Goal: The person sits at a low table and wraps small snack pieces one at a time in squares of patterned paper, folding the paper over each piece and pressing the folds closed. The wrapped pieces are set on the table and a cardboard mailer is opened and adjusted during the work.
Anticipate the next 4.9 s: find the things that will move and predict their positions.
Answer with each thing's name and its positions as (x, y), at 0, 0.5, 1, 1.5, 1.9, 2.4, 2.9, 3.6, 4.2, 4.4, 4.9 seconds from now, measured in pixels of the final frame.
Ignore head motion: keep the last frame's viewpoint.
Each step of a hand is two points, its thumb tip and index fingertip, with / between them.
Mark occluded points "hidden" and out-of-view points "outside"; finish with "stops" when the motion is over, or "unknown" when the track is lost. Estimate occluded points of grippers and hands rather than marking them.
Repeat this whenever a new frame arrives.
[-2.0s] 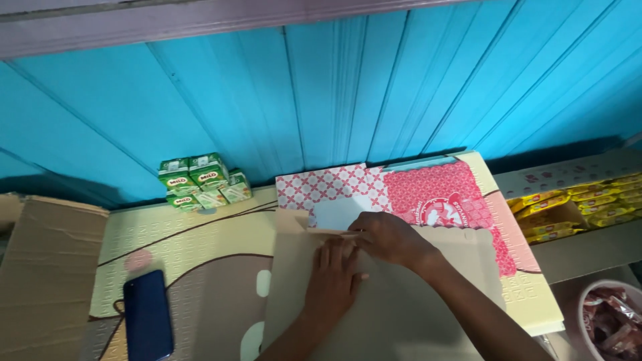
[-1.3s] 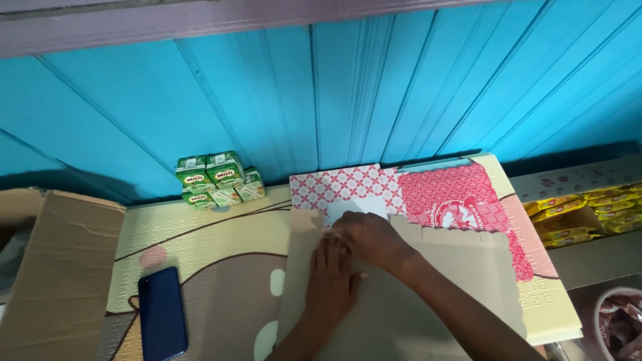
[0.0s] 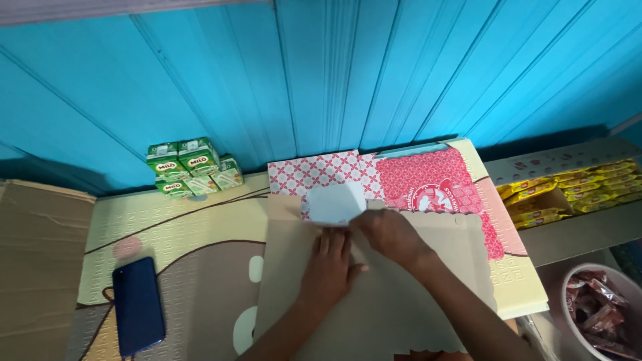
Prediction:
flat cardboard box blank with pink patterned side: (375, 293) (369, 304) (413, 237) (411, 274) (414, 261) (414, 263) (410, 261) (325, 242) (321, 244) (314, 238) (313, 238)
left hand: (365, 265)/(347, 232) (356, 288)/(340, 245) (289, 289)/(270, 249) (288, 295)/(273, 253) (301, 299)/(288, 278) (320, 294)/(313, 287) (308, 289)/(324, 293) (225, 243)/(212, 224) (370, 279)/(367, 268) (360, 262)/(354, 259) (360, 257)/(350, 248)
right hand: (364, 232)/(357, 229) (368, 236)/(360, 225) (491, 214)/(497, 216) (497, 278)/(487, 273) (500, 282)/(488, 277) (494, 288)/(484, 278) (491, 321)/(481, 308) (400, 304)/(398, 277) (387, 290)/(386, 276) (390, 293)/(392, 291) (384, 285)/(396, 254)

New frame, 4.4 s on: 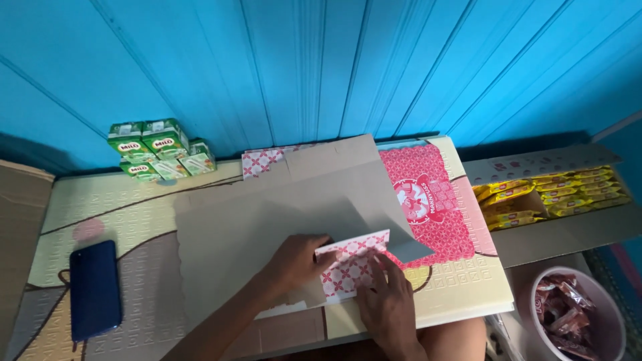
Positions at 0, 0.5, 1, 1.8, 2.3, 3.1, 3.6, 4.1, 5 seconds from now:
right hand: (360, 290)/(362, 288) (354, 283)/(367, 252) (345, 286)/(352, 261) (323, 294)/(324, 269) (325, 291)/(325, 269) (351, 282)/(351, 258) (361, 279)/(368, 257) (353, 282)/(360, 256) (331, 299)/(329, 272)

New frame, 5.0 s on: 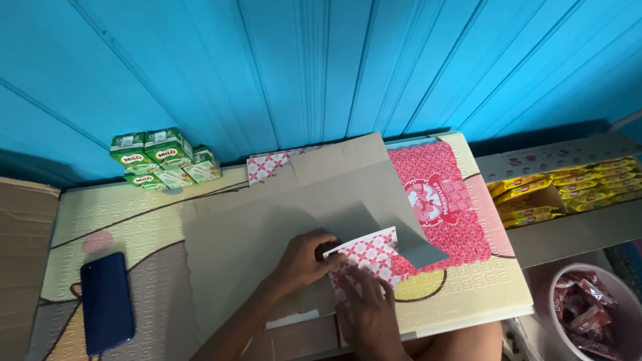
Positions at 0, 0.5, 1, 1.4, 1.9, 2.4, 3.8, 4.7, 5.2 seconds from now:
flat cardboard box blank with pink patterned side: (295, 238) (296, 236) (290, 234) (290, 233) (294, 234) (293, 235) (365, 265) (338, 303) (336, 303)
left hand: (341, 259)/(335, 247) (342, 259)/(334, 245) (343, 257)/(335, 249) (342, 256)/(334, 249) (342, 255)/(333, 250) (349, 270)/(344, 260) (340, 330)/(342, 299) (325, 272)/(319, 237) (326, 269)/(327, 235)
right hand: (342, 305)/(340, 277) (333, 305)/(333, 278) (355, 298)/(351, 270) (373, 287)/(371, 261) (380, 281)/(382, 255) (372, 286)/(388, 252) (449, 252)/(436, 203) (333, 244)/(319, 231) (363, 225)/(351, 217)

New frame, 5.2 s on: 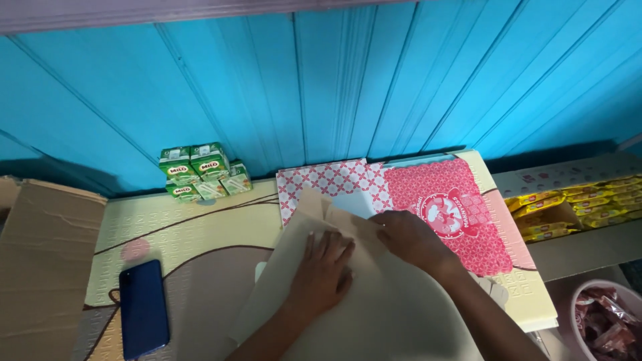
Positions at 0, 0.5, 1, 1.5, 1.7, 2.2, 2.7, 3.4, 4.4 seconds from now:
left hand: (350, 275)/(352, 243) (367, 279)/(365, 249) (363, 280)/(372, 252) (352, 269)/(357, 242) (352, 269)/(349, 239) (351, 270)/(349, 243) (353, 271)/(354, 241) (362, 276)/(364, 247) (364, 279)/(368, 258)
right hand: (385, 233)/(373, 226) (395, 243)/(381, 231) (391, 242)/(381, 229) (367, 243)/(364, 237) (361, 245)/(354, 236) (354, 240)/(341, 231) (382, 235)/(370, 228) (392, 248)/(383, 242) (366, 248)/(355, 238)

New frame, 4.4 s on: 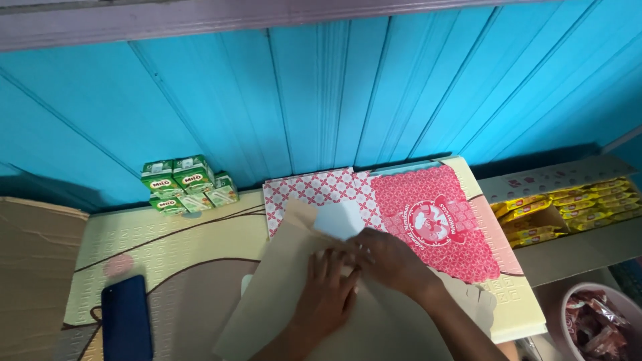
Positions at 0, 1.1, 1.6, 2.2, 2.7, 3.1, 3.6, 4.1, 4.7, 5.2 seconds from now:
flat cardboard box blank with pink patterned side: (351, 313) (354, 312) (353, 309) (347, 310) (350, 313) (350, 310) (353, 311) (351, 310) (349, 314) (364, 296)
left hand: (355, 289)/(358, 268) (357, 289)/(340, 253) (359, 290)/(347, 254) (369, 293)/(358, 262) (366, 293)/(352, 262) (355, 289)/(346, 261) (355, 287)/(341, 249) (356, 288)/(351, 254) (353, 290)/(353, 259) (357, 308)/(358, 264)
right hand: (356, 257)/(345, 248) (342, 241)/(334, 228) (372, 244)/(365, 242) (380, 262)/(373, 259) (359, 260)/(350, 248) (336, 248)/(335, 237) (343, 240)/(338, 232) (369, 253)/(358, 246) (366, 265)/(361, 254) (410, 248)/(413, 244)

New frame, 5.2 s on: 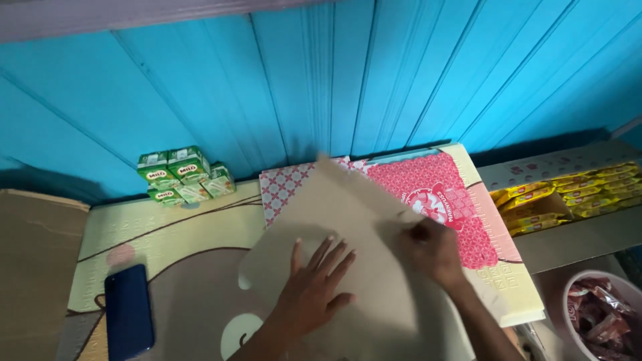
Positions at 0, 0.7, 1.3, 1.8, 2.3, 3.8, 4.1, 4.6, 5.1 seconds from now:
flat cardboard box blank with pink patterned side: (361, 286) (382, 276) (335, 267) (306, 266) (301, 259) stops
left hand: (353, 298)/(353, 254) (332, 312)/(330, 282) (330, 303)/(315, 263) (295, 300)/(295, 253) (345, 278)/(338, 271) (342, 266)/(335, 268) stops
right hand: (406, 238)/(410, 233) (458, 278)/(452, 267) (386, 320)/(387, 300) (356, 312)/(357, 283) (355, 309)/(355, 276) (356, 303)/(367, 273) (351, 306)/(358, 275) (347, 318)/(347, 305) (340, 326)/(337, 298)

